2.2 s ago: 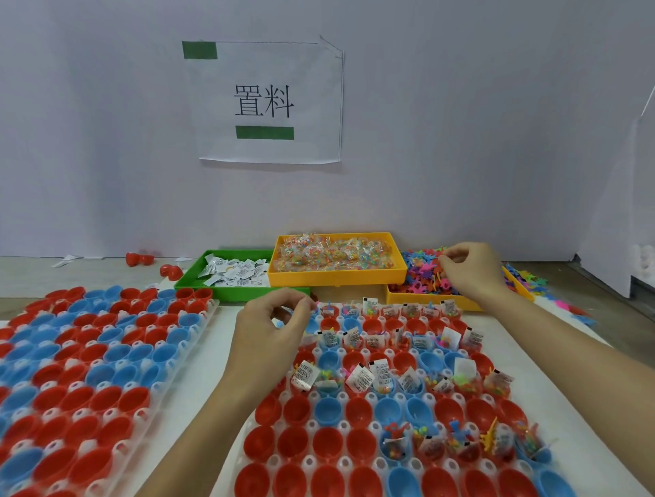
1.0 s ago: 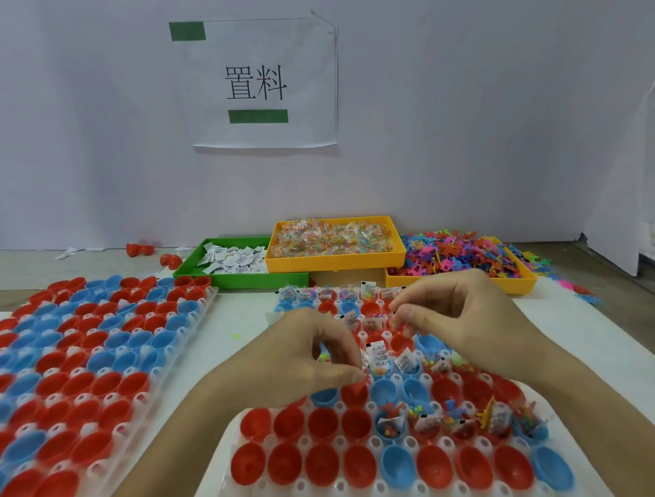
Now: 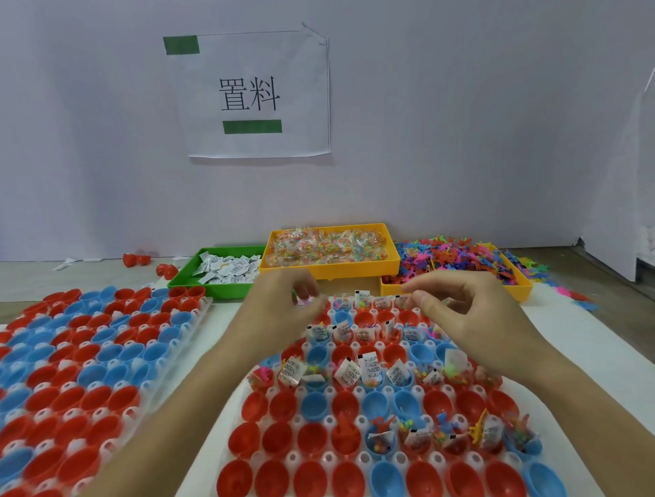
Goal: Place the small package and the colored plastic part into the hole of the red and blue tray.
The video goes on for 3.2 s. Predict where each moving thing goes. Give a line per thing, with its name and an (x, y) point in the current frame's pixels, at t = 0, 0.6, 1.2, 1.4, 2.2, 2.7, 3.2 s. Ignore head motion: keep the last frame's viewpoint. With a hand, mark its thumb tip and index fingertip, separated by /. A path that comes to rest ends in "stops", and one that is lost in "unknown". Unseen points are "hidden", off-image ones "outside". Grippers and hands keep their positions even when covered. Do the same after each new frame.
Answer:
small clear candy packet: hidden hidden (289, 246) (302, 320) (345, 332) (350, 331) (351, 333)
left hand: (328, 297)/(323, 304) (304, 252)/(302, 252) (313, 237)/(308, 239) (310, 282)/(301, 285) (352, 340)/(340, 328) (354, 341)/(349, 323) (344, 323)/(351, 323)
right hand: (414, 294)/(398, 291) (425, 286)/(410, 283) (414, 297)/(398, 294) (413, 299)/(397, 295) (347, 346)/(339, 336) (349, 344)/(347, 332) (351, 338)/(350, 333)

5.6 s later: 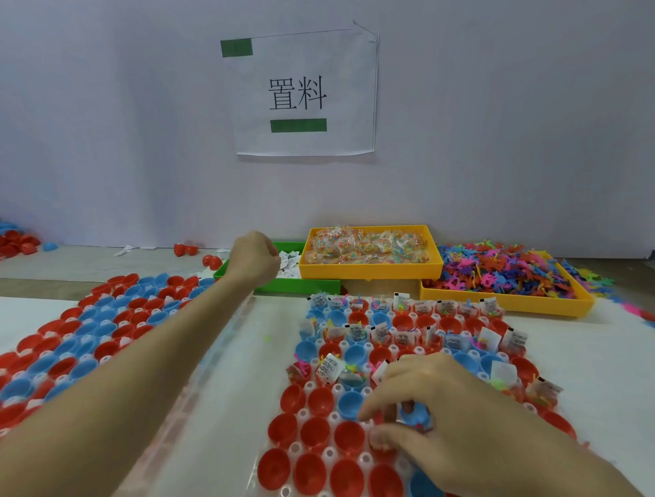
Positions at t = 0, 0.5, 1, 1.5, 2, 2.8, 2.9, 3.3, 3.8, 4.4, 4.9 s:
small white printed sachet: hidden hidden hidden (353, 277) (397, 330) (391, 349) (389, 368) (391, 431) (386, 434) stops
left hand: (273, 256)/(277, 255) (292, 272)/(288, 272) (281, 244)/(280, 235) (342, 266)/(341, 252) (389, 317)/(386, 304) (384, 318)/(386, 326) (353, 293)/(363, 303) (324, 286)/(338, 291) (332, 293)/(341, 294) (323, 293)/(341, 293) (288, 288)/(312, 291)
right hand: (358, 448)/(336, 416) (392, 365)/(379, 354) (398, 355)/(384, 344) (403, 326)/(397, 323) (402, 330)/(401, 334) (400, 341)/(396, 340) (396, 358)/(393, 362) (388, 410)/(379, 420) (371, 430)/(357, 427) (372, 426)/(355, 411) (495, 284)/(477, 279)

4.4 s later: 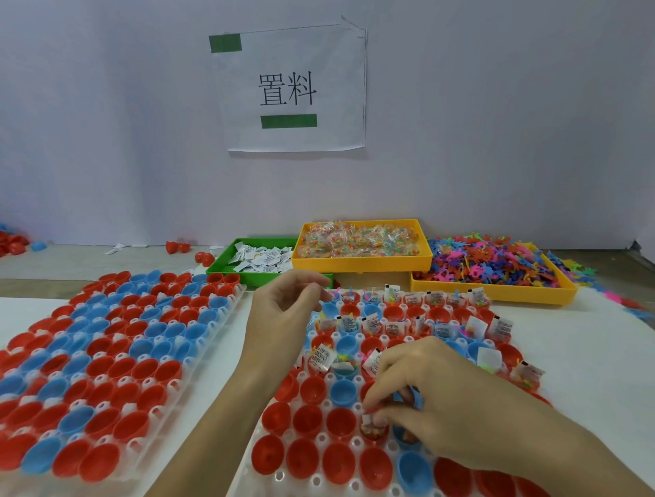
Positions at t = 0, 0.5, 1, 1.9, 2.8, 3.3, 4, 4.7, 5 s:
pink plastic toy figure: hidden hidden hidden (470, 254) (347, 397) (342, 415) stops
left hand: (314, 285)/(331, 284) (280, 281)/(304, 283) (278, 282)/(299, 285) (300, 279)/(317, 282) (353, 379)/(357, 382) (349, 399)/(354, 391) (341, 248)/(345, 248) (345, 251)/(344, 252) (346, 232)/(346, 234)
right hand: (362, 411)/(346, 397) (481, 274)/(464, 270) (461, 269)/(481, 274) (473, 253)/(468, 247) (407, 318)/(396, 312) (420, 310)/(405, 302) (437, 300)/(422, 295) stops

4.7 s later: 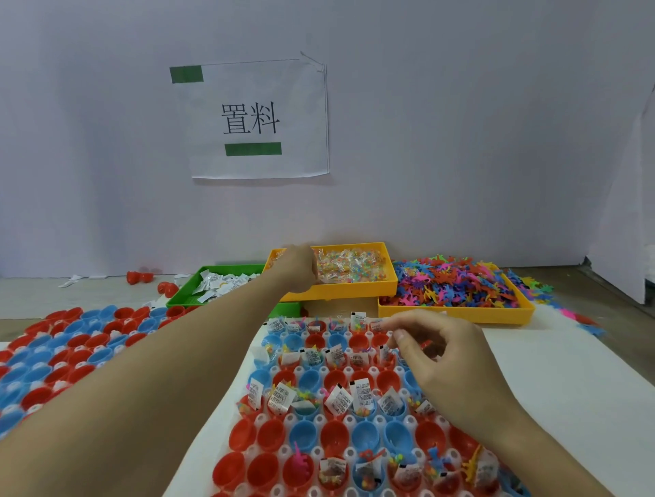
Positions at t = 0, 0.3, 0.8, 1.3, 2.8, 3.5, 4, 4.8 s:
small clear candy packet: hidden (319, 257) (331, 325) (340, 374) (300, 470) stops
left hand: (312, 277)/(311, 279) (312, 259)/(311, 261) (329, 328)/(333, 322) (338, 382)/(345, 364) (311, 455)/(306, 449) (294, 339)/(293, 355) (251, 295)/(251, 297) (246, 291)/(247, 295)
right hand: (394, 331)/(378, 328) (392, 330)/(376, 328) (373, 345)/(360, 339) (347, 371)/(338, 366) (365, 352)/(351, 348) (368, 348)/(354, 346) (382, 334)/(368, 327) (383, 337)/(367, 331)

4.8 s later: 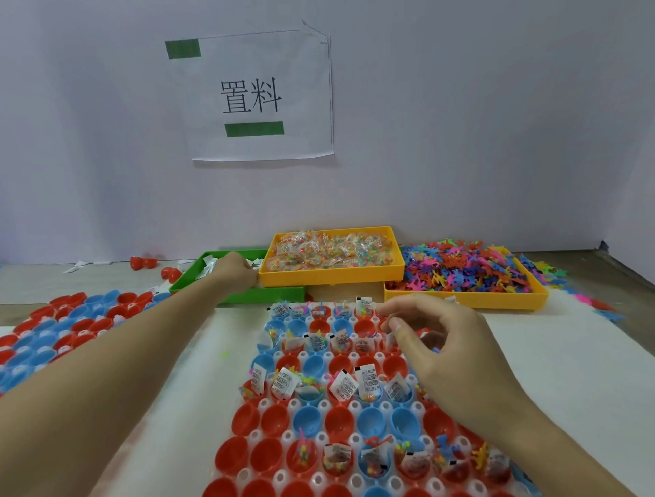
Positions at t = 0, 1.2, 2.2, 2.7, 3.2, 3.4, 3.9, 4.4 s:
small white printed sachet: hidden (301, 409) (300, 447) (301, 452) stops
left hand: (250, 276)/(250, 281) (303, 409)/(298, 408) (305, 448)/(295, 445) unknown
right hand: (390, 321)/(374, 315) (385, 325)/(367, 320) (388, 322)/(371, 316) (389, 322)/(372, 315) (391, 319)/(373, 311) (391, 319)/(375, 311) (503, 290)/(484, 280) (429, 278)/(437, 281)

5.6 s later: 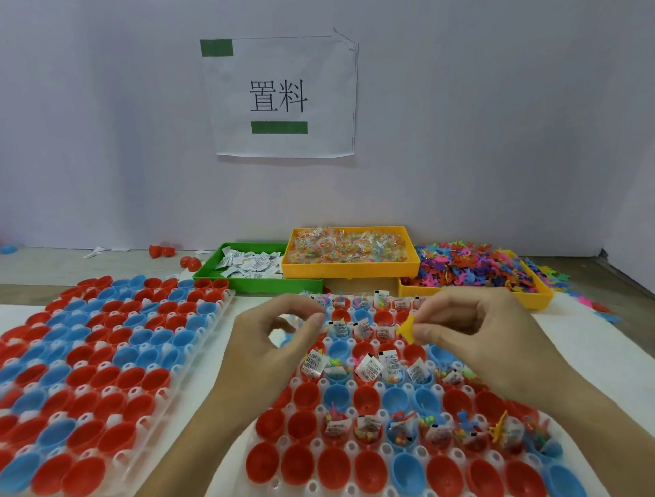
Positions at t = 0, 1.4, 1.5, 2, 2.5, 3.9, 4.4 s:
yellow plastic toy figure: (406, 329) (305, 419) stops
left hand: (323, 314)/(329, 312) (315, 405)/(316, 407) (315, 407)/(320, 404) (328, 271)/(329, 272) (332, 253)/(325, 253) (308, 405)/(313, 390) (311, 425)/(315, 404)
right hand: (409, 330)/(410, 322) (401, 332)/(384, 332) (402, 332)/(385, 331) (414, 320)/(397, 320) (422, 316)/(409, 317) (417, 325)/(403, 324) (419, 326)/(403, 323)

